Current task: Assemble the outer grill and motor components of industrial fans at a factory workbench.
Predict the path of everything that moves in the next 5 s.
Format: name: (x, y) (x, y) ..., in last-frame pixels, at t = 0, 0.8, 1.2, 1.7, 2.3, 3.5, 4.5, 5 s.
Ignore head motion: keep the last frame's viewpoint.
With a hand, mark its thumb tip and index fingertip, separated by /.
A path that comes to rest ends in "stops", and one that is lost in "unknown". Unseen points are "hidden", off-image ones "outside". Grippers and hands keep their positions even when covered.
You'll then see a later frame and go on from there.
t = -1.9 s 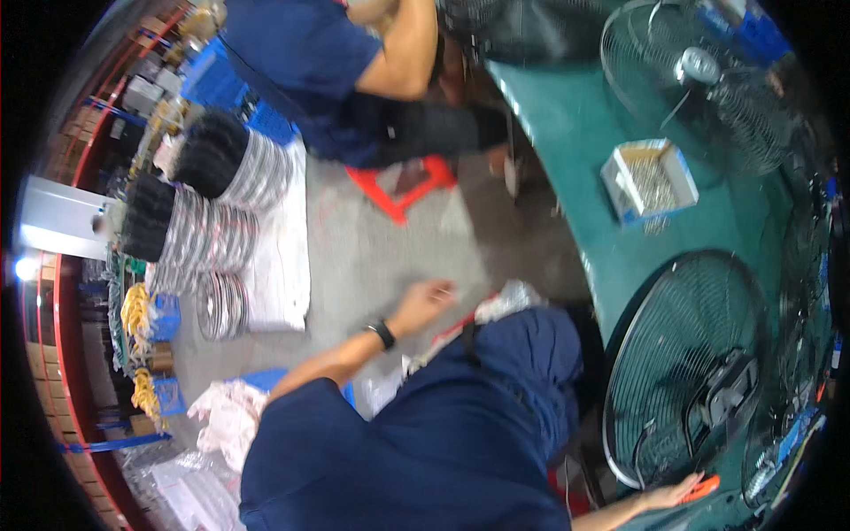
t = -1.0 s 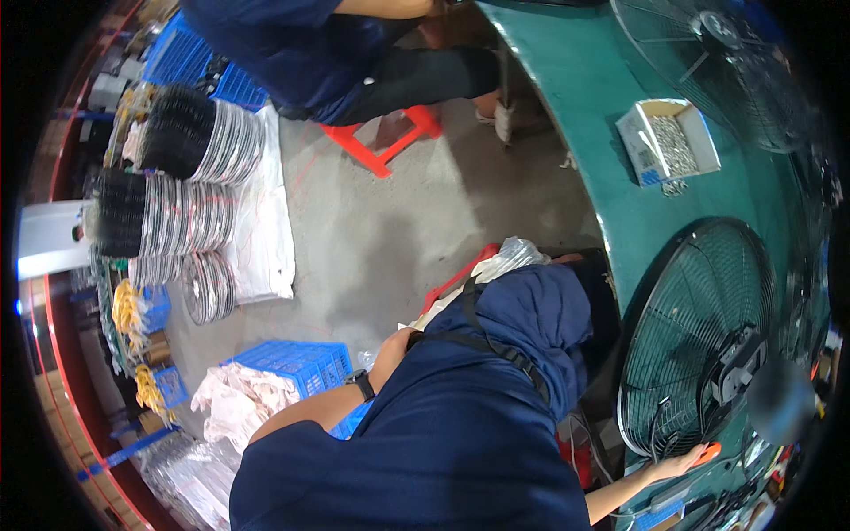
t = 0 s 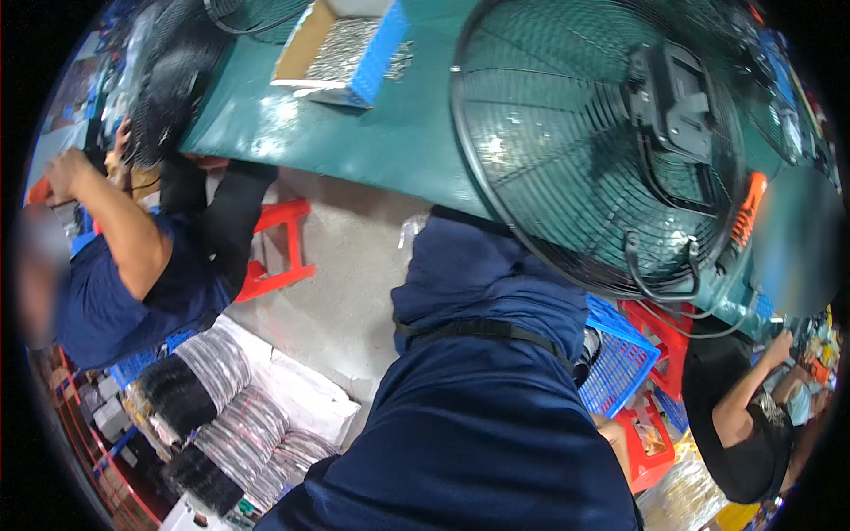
left hand: (382, 392)/(378, 383) (347, 346)/(341, 341) (343, 357)/(334, 352) (570, 466)/(602, 452) (615, 415)/(631, 407) (601, 488)/(583, 494) (531, 463)/(540, 451) (561, 407)/(567, 401)
right hand: (597, 414)/(580, 399) (705, 506)/(702, 489) (716, 502)/(719, 485) (696, 520)/(692, 484) (602, 492)/(597, 480) (672, 495)/(667, 477) outside/(566, 530) (542, 451)/(543, 451)

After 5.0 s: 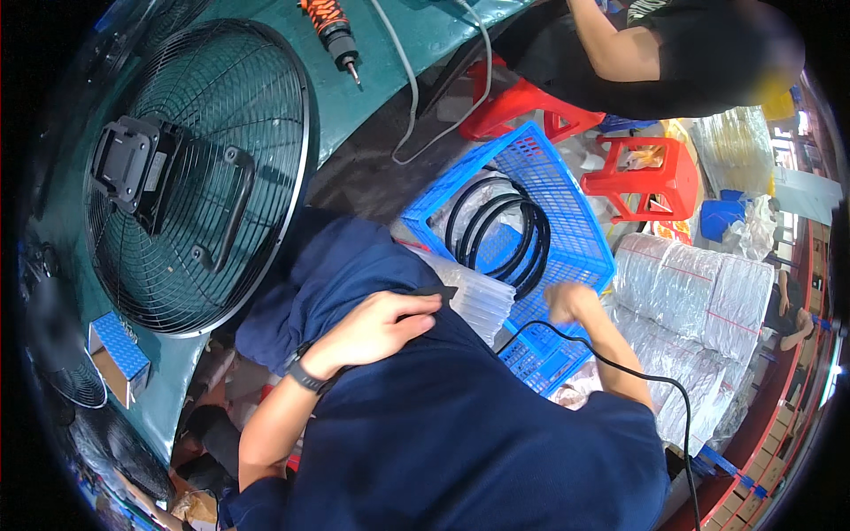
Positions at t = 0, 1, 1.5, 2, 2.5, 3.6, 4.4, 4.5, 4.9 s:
left hand: (429, 324)/(440, 306) (280, 367)/(289, 339) (224, 356)/(229, 345) (255, 405)/(257, 400) (329, 456)/(329, 445) (221, 484)/(199, 469) unknown
right hand: (548, 319)/(551, 315) (542, 234)/(533, 232) (512, 346)/(506, 339) (438, 289)/(426, 275) (466, 252)/(446, 241) unknown

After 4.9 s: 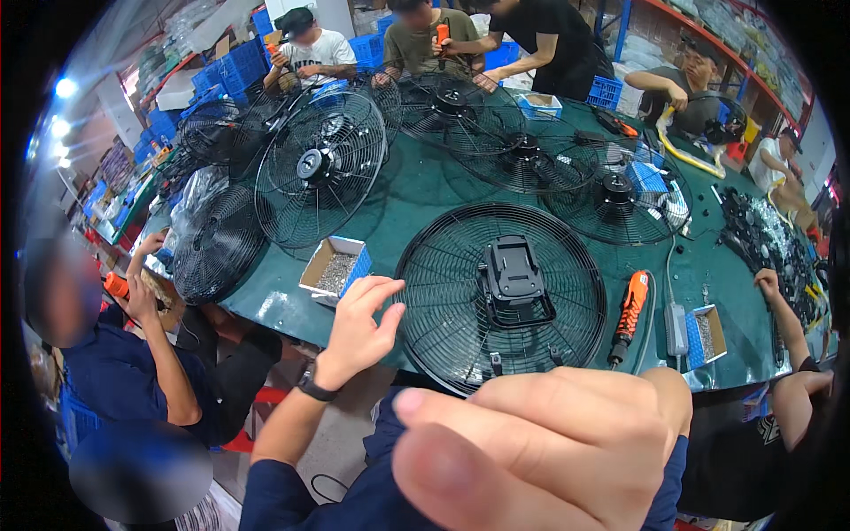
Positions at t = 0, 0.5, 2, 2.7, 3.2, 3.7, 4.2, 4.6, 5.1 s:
orange electric screwdriver: (631, 313) (631, 313) (631, 313) (631, 313) hidden hidden hidden (679, 337) (670, 352)
left hand: (397, 308)/(398, 285) (373, 301)/(373, 289) (415, 374)/(392, 309) (426, 368)/(401, 309) (429, 364)/(398, 302) (429, 364)/(398, 303) (429, 364)/(399, 304) (427, 364)/(398, 306) (335, 280)/(336, 271)
right hand: (445, 463)/(396, 431) (500, 400)/(485, 347) (605, 306)/(616, 297) (616, 307)/(618, 291) (621, 318)/(651, 308) (636, 308)/(665, 302) (638, 304)/(659, 301) (661, 316)/(671, 318) (653, 335)/(668, 335)

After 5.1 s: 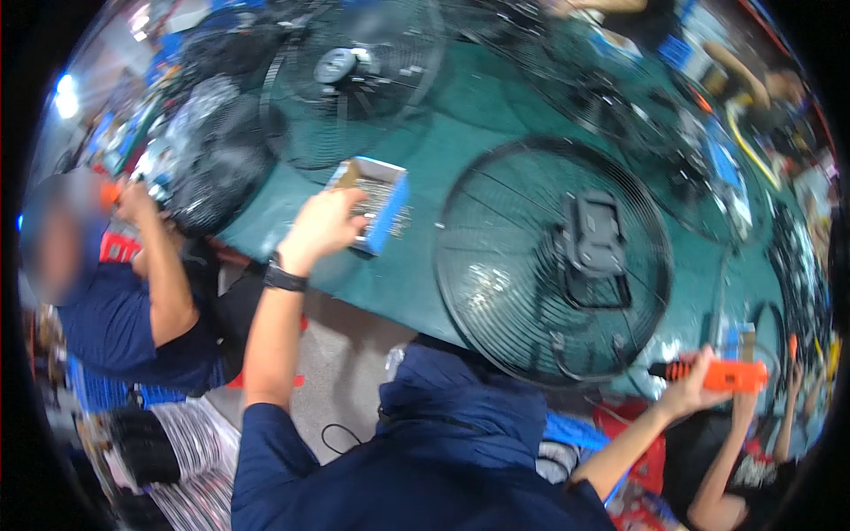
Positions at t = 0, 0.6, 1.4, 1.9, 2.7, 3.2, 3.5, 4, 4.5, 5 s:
orange electric screwdriver: (717, 376) (714, 399) (723, 445) (679, 470) (590, 428) (529, 436) (503, 416) (477, 377) (481, 357) (658, 406)
small silver screw: hidden hidden hidden hidden (486, 371) (482, 348) (476, 340) (482, 343) (487, 343) hidden
left hand: (361, 215)/(363, 203) (357, 197)/(361, 193) (462, 340)/(463, 337) (487, 376)/(496, 378) (477, 356)/(487, 371) (470, 344)/(484, 353) (473, 340)/(480, 355) (478, 347)/(484, 363) (489, 351)/(485, 372) (480, 357)/(484, 367)
right hand: (708, 352)/(721, 356) (707, 379)/(713, 379) (696, 441)/(726, 412) (637, 475)/(697, 444) (575, 442)/(632, 400) (503, 433)/(556, 411) (481, 419)/(525, 396) (461, 382)/(497, 348) (464, 365)/(496, 328) (637, 414)/(683, 340)

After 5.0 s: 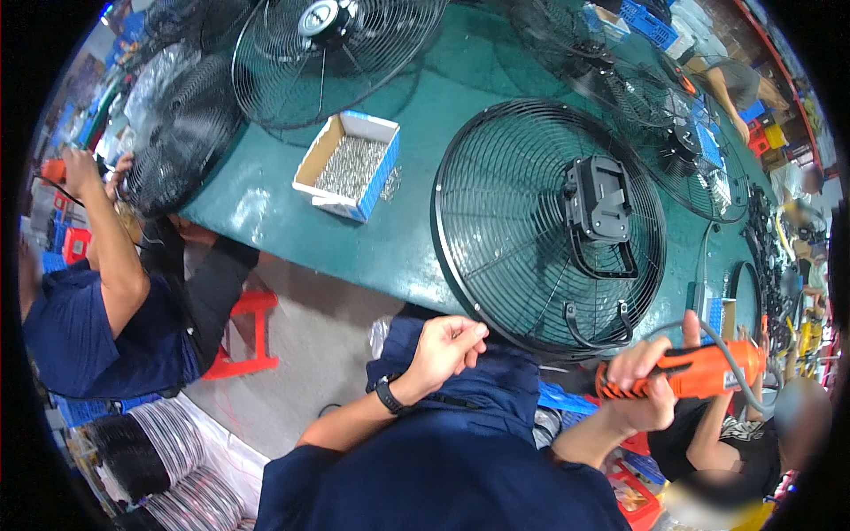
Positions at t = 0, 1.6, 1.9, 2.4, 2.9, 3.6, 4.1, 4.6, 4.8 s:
orange electric screwdriver: (680, 373) (667, 342) (692, 380) (694, 373) (669, 365) (669, 410) (665, 386) (659, 377) (666, 400)
left hand: (483, 329)/(486, 339) (409, 229)/(416, 215) (451, 289)/(455, 294) (564, 357)/(564, 345) (579, 450)/(578, 437) (593, 405)/(576, 427) (572, 380)/(561, 414) (581, 397)/(567, 408) (578, 406)/(568, 426)
right hand: (661, 382)/(694, 310) (665, 337)/(667, 315) (689, 380)/(694, 359) (693, 376)/(702, 342) (716, 408)/(697, 318) (672, 462)/(722, 380) (675, 416)/(695, 343) (676, 410)/(685, 340) (659, 426)/(690, 359)

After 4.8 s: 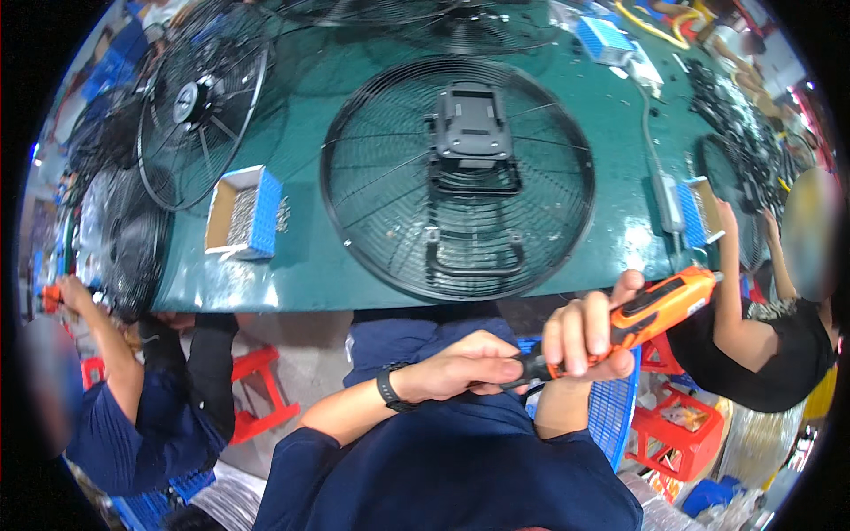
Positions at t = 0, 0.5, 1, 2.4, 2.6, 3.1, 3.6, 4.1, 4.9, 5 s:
orange electric screwdriver: (627, 325) (629, 352) (621, 367) (593, 373) (603, 368) (564, 398) (548, 372) (552, 356) (581, 363) (584, 361)
small silver screw: hidden hidden hidden (454, 323) (462, 333) (471, 310) (471, 302) (473, 307) (466, 304) (466, 304)
left hand: (512, 363)/(522, 387) (446, 335)/(455, 336) (435, 331)/(451, 329) (443, 316)/(454, 324) (453, 325)/(462, 330) (462, 310)/(473, 316) (466, 304)/(479, 317) (465, 308)/(474, 319) (462, 311)/(460, 303) (462, 307)/(458, 301)
right hand: (626, 360)/(637, 264) (594, 366)/(635, 317) (565, 374)/(614, 323) (551, 386)/(619, 338) (547, 384)/(610, 332) (504, 390)/(569, 364) (492, 365)/(554, 337) (489, 355)/(546, 316) (519, 359)/(578, 329) (528, 359)/(585, 326)

